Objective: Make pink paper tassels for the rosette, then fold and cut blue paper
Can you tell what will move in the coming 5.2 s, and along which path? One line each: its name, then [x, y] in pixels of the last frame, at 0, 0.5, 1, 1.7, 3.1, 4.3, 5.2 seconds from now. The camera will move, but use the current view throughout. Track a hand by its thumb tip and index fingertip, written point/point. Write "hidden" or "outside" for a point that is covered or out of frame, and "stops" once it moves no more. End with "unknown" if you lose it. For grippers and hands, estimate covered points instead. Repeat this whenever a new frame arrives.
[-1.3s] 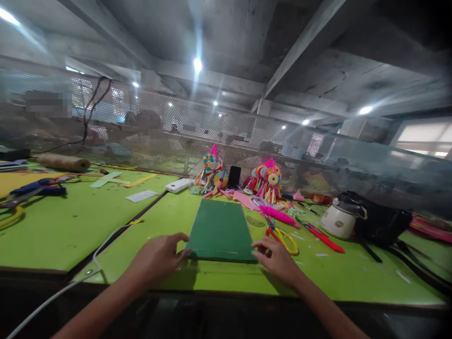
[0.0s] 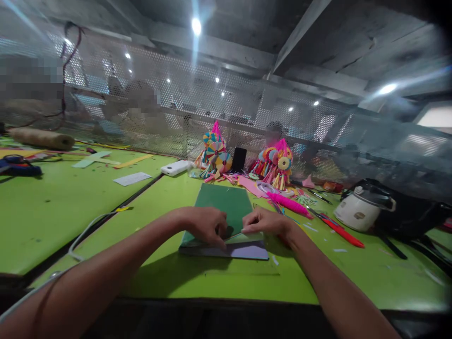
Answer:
left hand: [222, 247]/[218, 244] [229, 248]/[225, 243] [228, 238]/[220, 240] [224, 227]/[216, 229] [225, 238]/[222, 231] [227, 231]/[225, 231] [227, 230]/[227, 231]
right hand: [245, 233]/[254, 238] [247, 233]/[255, 242] [247, 229]/[244, 230] [237, 259]/[229, 250] [243, 231]/[245, 228] [259, 222]/[269, 231] [261, 226]/[263, 228]

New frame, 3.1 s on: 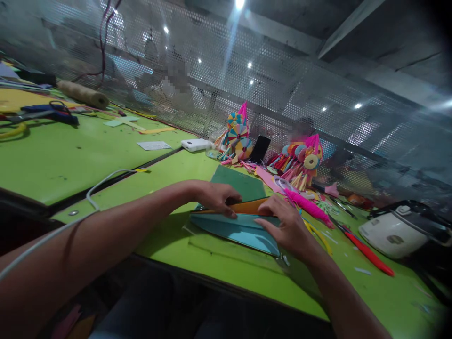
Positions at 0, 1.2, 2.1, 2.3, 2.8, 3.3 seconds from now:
left hand: [237, 222]/[234, 213] [241, 214]/[238, 214] [241, 213]/[239, 215] [242, 213]/[239, 215] [236, 218]/[233, 213] [227, 220]/[243, 218]
right hand: [257, 219]/[260, 217] [275, 214]/[284, 227] [276, 220]/[278, 222] [275, 221]/[279, 226] [268, 233]/[263, 234] [268, 233]/[265, 242]

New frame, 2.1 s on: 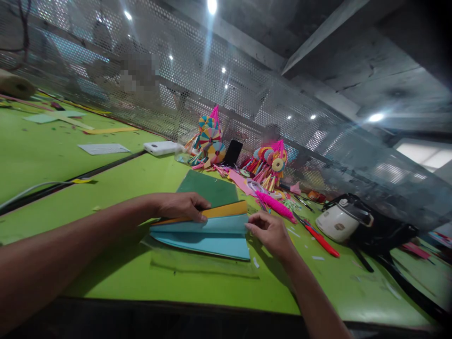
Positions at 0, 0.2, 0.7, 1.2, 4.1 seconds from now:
stack of colored paper with dark green top: [209, 202] [209, 203] [208, 205] [207, 207] [212, 257]
light blue paper sheets: [208, 230] [208, 230] [206, 241] [209, 246] [213, 200]
left hand: [209, 224]/[208, 226] [210, 224]/[208, 226] [204, 230]/[202, 224] [195, 232]/[213, 228] [192, 183]/[180, 182]
right hand: [246, 225]/[249, 227] [245, 227]/[249, 232] [238, 240]/[233, 243] [238, 241]/[235, 251] [250, 192]/[248, 196]

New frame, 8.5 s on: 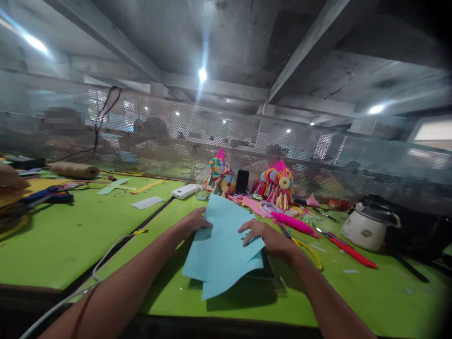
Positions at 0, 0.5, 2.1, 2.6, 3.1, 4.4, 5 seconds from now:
light blue paper sheets: [225, 244] [234, 244] [234, 249] stops
white charging cable: [95, 272] [95, 272] [95, 272] [95, 272] [96, 252] [124, 232] [155, 226]
left hand: [216, 228]/[216, 215] [219, 222]/[218, 219] [182, 303]/[188, 284] unknown
right hand: [253, 249]/[244, 249] [253, 236]/[245, 238] [242, 238]/[237, 239] [243, 239]/[238, 241] [242, 236]/[238, 237] [171, 204]/[170, 215] [179, 194]/[177, 195]

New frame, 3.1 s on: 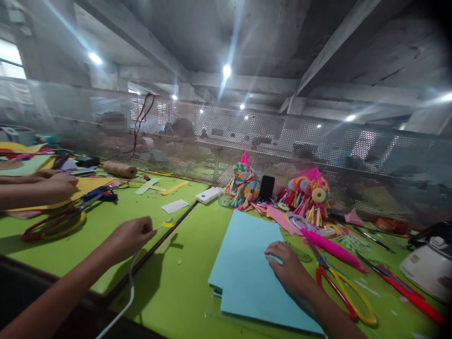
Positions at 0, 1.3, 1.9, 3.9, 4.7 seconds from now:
white charging cable: [131, 277] [157, 260] [186, 243] hidden [189, 233]
left hand: [157, 232]/[148, 238] [198, 216]/[195, 225] [197, 210]/[197, 212] unknown
right hand: [270, 258]/[265, 258] [197, 213]/[196, 223] [203, 198]/[201, 198] unknown

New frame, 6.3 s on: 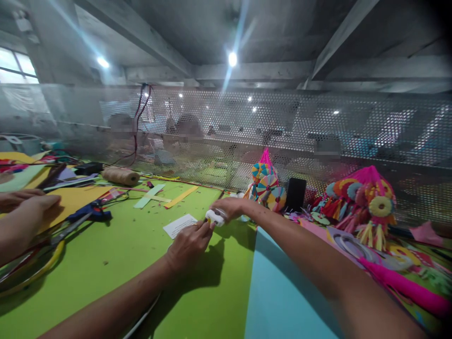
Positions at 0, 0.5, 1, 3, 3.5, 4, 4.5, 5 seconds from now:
light blue paper sheets: [287, 285] [287, 285] [287, 285] [287, 285] [291, 291] [292, 294] [298, 300] [291, 290]
white charging cable: [151, 308] [153, 307] [153, 307] [172, 295] stops
left hand: [208, 233]/[216, 226] [208, 234]/[217, 226] [208, 234]/[215, 229] outside/[260, 324] [266, 276]/[258, 262] [259, 256]/[256, 256] [270, 261]/[266, 263] [263, 257]/[256, 258]
right hand: [228, 223]/[212, 214] [228, 222]/[212, 215] [229, 224]/[212, 217] [364, 316]/[360, 305] [360, 311]/[354, 307] [371, 317]/[364, 324] [361, 313]/[357, 314] outside

